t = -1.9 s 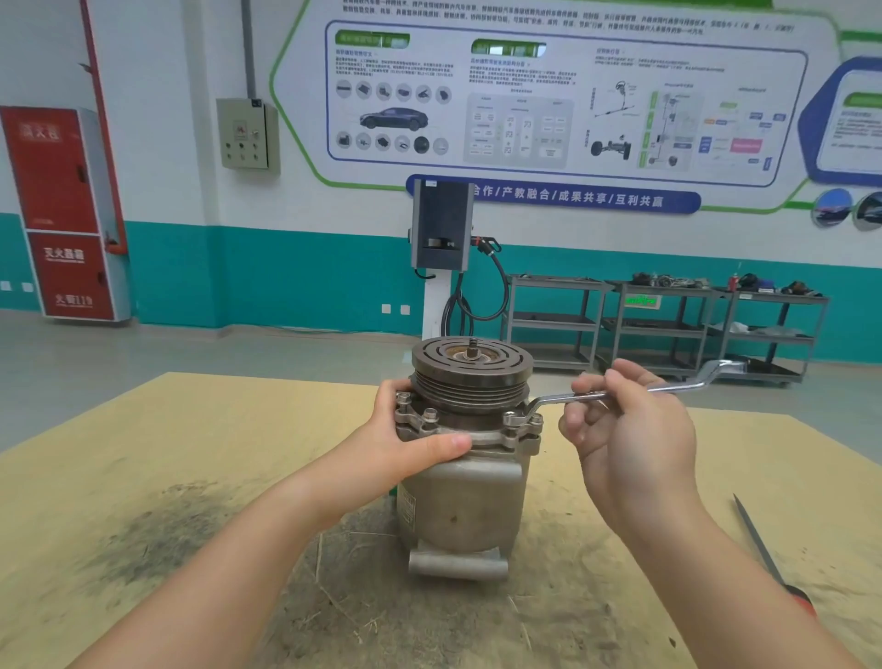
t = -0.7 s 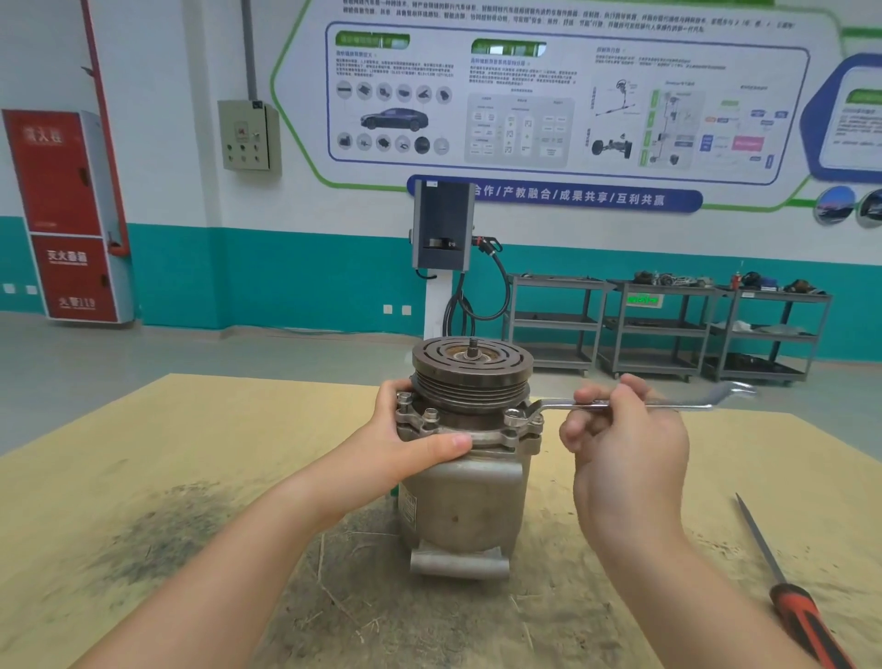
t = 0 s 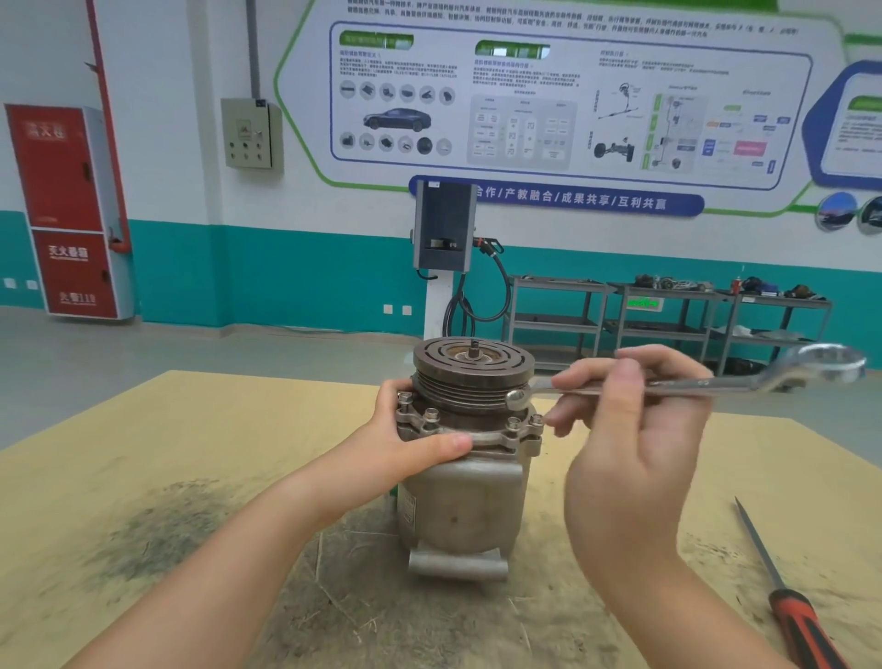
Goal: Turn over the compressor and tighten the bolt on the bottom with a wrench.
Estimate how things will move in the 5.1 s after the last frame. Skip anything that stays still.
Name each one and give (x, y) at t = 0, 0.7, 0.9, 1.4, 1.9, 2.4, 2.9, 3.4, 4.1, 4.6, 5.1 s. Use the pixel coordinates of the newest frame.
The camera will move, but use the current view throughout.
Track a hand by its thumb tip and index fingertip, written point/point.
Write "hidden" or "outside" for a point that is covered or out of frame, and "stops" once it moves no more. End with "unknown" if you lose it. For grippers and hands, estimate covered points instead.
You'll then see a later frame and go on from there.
silver offset ring wrench: (648, 388) (621, 389) (643, 417) (646, 399) (649, 429) (664, 407) (605, 393) (602, 402) (386, 501) (660, 437) (668, 557)
left hand: (469, 436)/(428, 378) (467, 437)/(429, 377) (467, 436)/(429, 379) (467, 439)/(430, 382) (473, 428)/(431, 374) (471, 429)/(428, 376) (467, 437)/(417, 357) (450, 444)/(430, 373) (433, 479)/(412, 395) (438, 529)/(400, 398) (456, 573)/(396, 411)
right hand: (621, 357)/(617, 359) (609, 378)/(612, 370) (634, 390)/(628, 388) (602, 370)/(593, 366) (638, 391)/(620, 391) (612, 372)/(616, 358) (582, 393)/(584, 377) (574, 395)/(581, 379) (393, 466)/(399, 459) (642, 426)/(667, 391) (615, 484)/(592, 474)

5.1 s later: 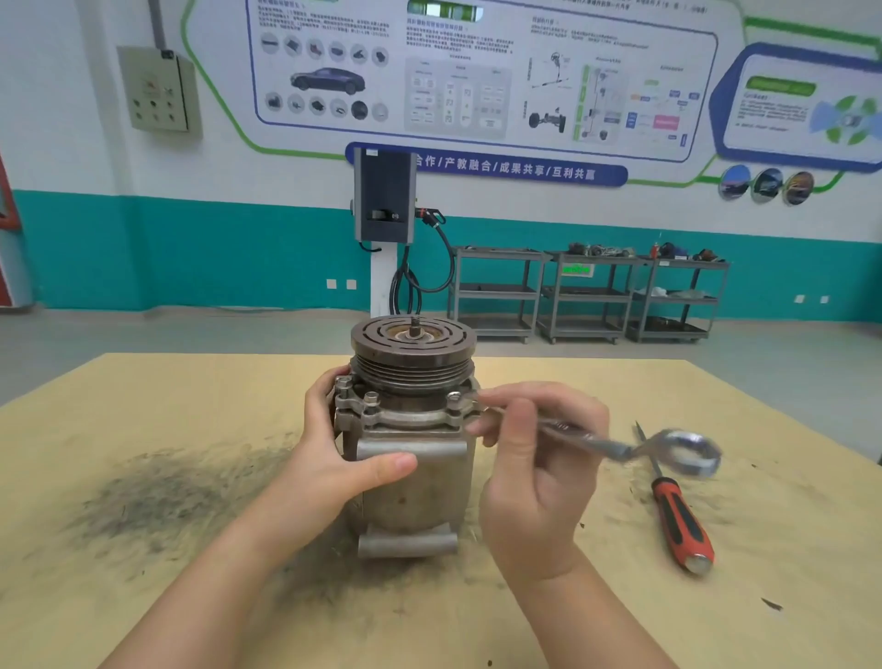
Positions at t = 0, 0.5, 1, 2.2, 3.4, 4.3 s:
silver offset ring wrench: (555, 428) (589, 392) (561, 375) (564, 373) (559, 371) (580, 388)
right hand: (523, 387)/(508, 381) (559, 359)/(551, 354) (545, 362)/(546, 354) (542, 358)/(535, 367) (553, 343)/(525, 368) (571, 364)/(537, 386)

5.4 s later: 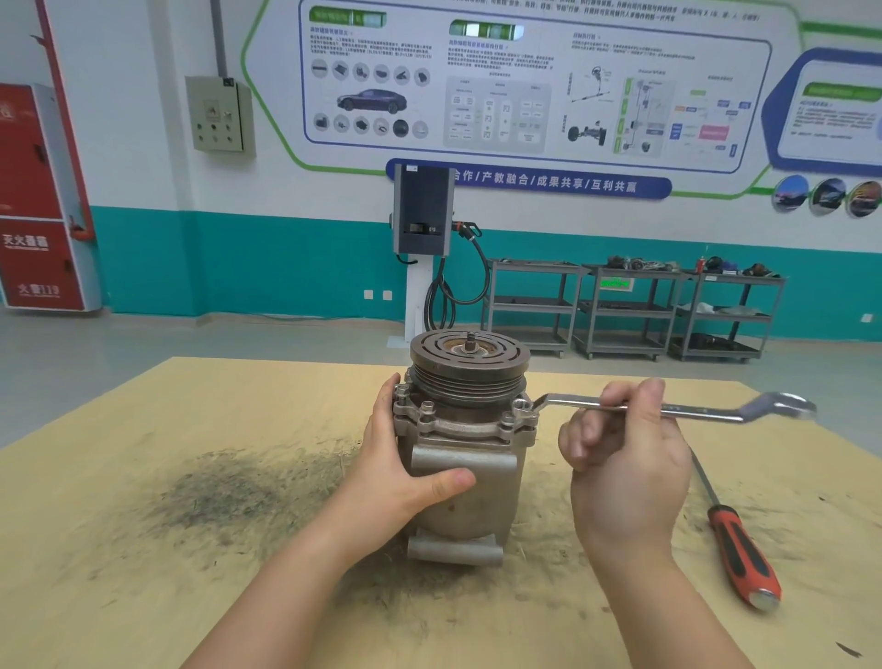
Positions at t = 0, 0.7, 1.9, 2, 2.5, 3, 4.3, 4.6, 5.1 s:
silver offset ring wrench: (653, 410) (534, 495) (531, 481) (500, 485) (633, 407) (633, 456) (637, 435) (490, 489) (630, 413)
left hand: (485, 480)/(402, 362) (488, 471)/(394, 357) (484, 470)/(401, 372) (481, 471)/(396, 379) (482, 474)/(395, 374) (481, 473)/(407, 379) stops
right hand: (653, 373)/(602, 401) (494, 447)/(486, 453) (493, 439)/(485, 443) (467, 449)/(469, 449) (626, 380)/(586, 402) (592, 403)/(550, 429) (609, 396)/(553, 418) (455, 461)/(470, 441) (618, 389)/(596, 406)

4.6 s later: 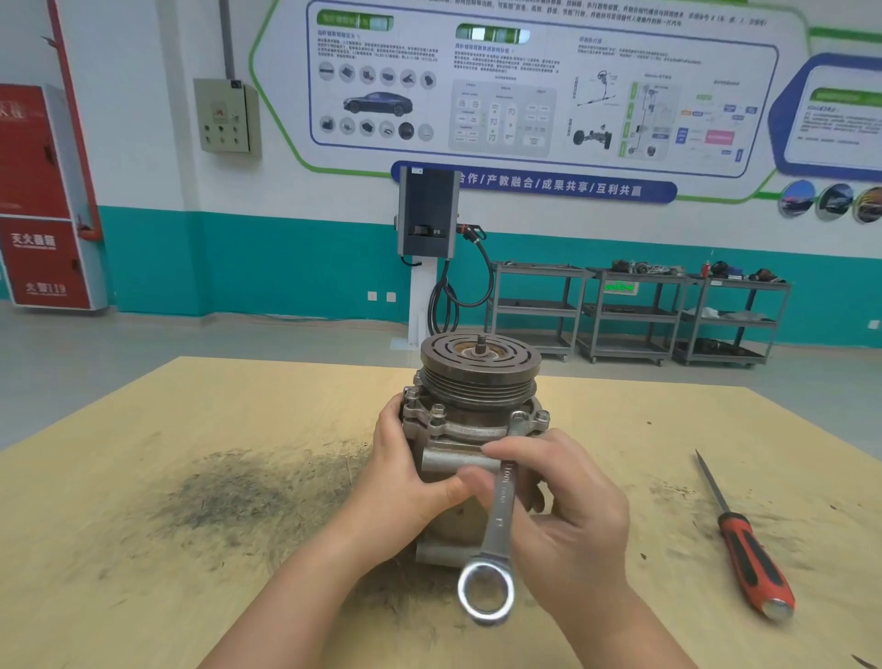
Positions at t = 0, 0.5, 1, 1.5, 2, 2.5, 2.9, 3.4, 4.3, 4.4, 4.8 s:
silver offset ring wrench: (504, 494) (643, 419) (655, 430) (669, 432) (643, 413) (627, 466) (642, 412) (508, 499) (634, 412) (650, 424) (491, 494)
right hand: (469, 466)/(483, 446) (631, 395)/(610, 412) (641, 389)/(589, 415) (654, 397)/(605, 419) (631, 381)/(592, 405) (580, 420)/(541, 441) (620, 389)/(607, 411) (482, 451)/(484, 448) (626, 383)/(593, 406) (638, 391)/(586, 418) (462, 462)/(475, 447)

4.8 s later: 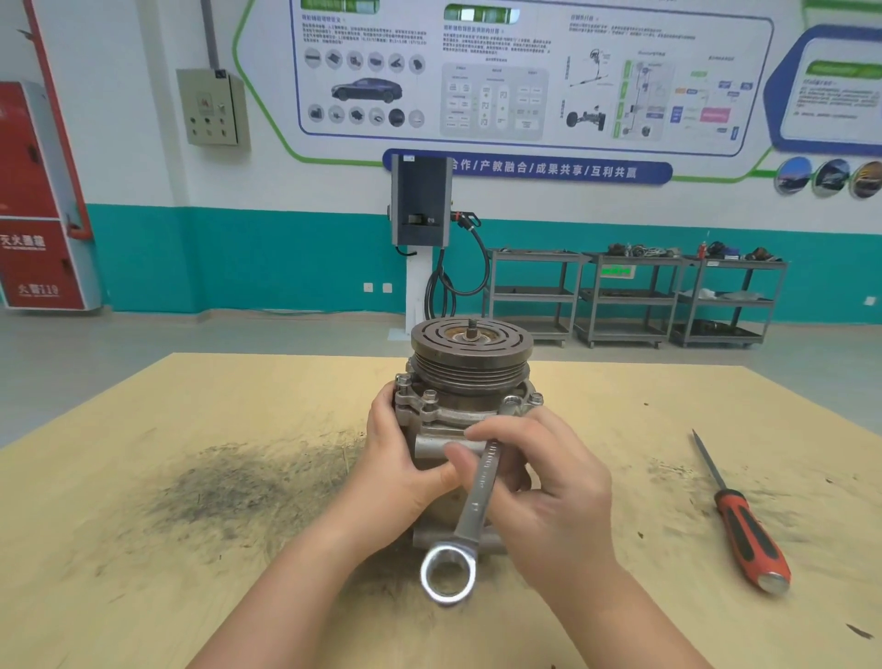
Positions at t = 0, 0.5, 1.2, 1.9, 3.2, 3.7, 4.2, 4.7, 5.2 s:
silver offset ring wrench: (484, 477) (466, 462) (626, 393) (629, 408) (634, 399) (646, 428) (471, 459) (635, 401) (630, 389)
left hand: (486, 459)/(413, 376) (474, 445)/(417, 381) (485, 459)/(406, 371) (481, 460)/(400, 366) (481, 458)/(398, 373) (485, 460)/(406, 367) (481, 443)/(406, 368) (483, 461)/(406, 366) (484, 460)/(408, 364)
right hand: (454, 445)/(467, 431) (450, 443)/(450, 427) (607, 385)/(595, 385) (602, 394)/(598, 402) (620, 374)/(602, 394) (624, 379)/(608, 422) (465, 436)/(463, 425) (602, 382)/(599, 399) (598, 372)/(596, 391)

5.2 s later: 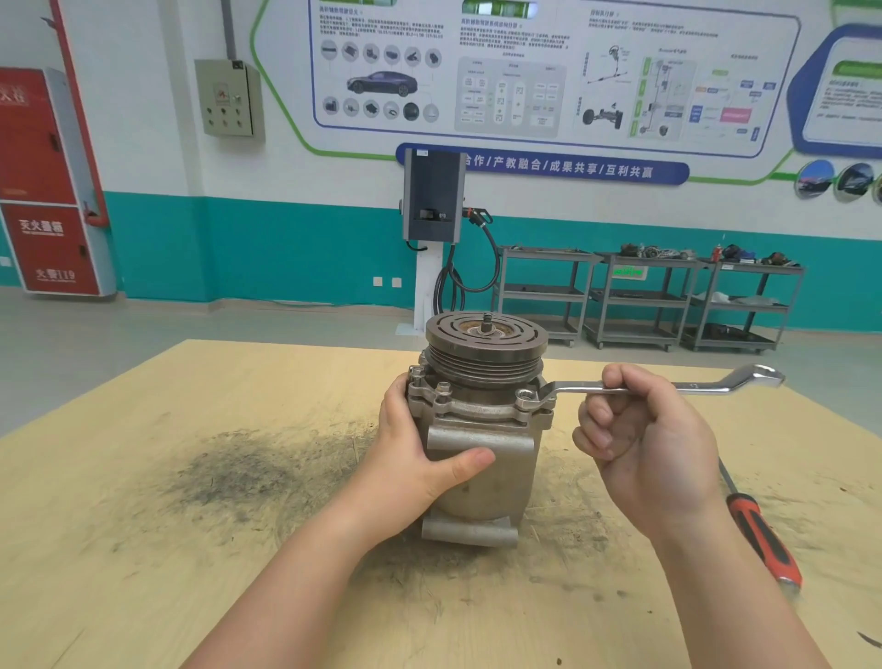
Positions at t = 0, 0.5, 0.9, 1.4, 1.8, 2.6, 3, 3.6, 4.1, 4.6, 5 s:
silver offset ring wrench: (645, 388) (665, 439) (476, 461) (660, 402) (661, 436) (662, 405) (647, 397) (666, 414) (544, 488) (615, 493) (652, 408)
right hand: (612, 370)/(611, 388) (629, 398)/(614, 429) (466, 435)/(468, 430) (628, 383)/(611, 404) (627, 401)/(621, 431) (658, 369)/(609, 400) (633, 370)/(610, 381) (645, 374)/(648, 379) (511, 411)/(486, 438) (624, 405)/(557, 444) (642, 362)/(636, 359)

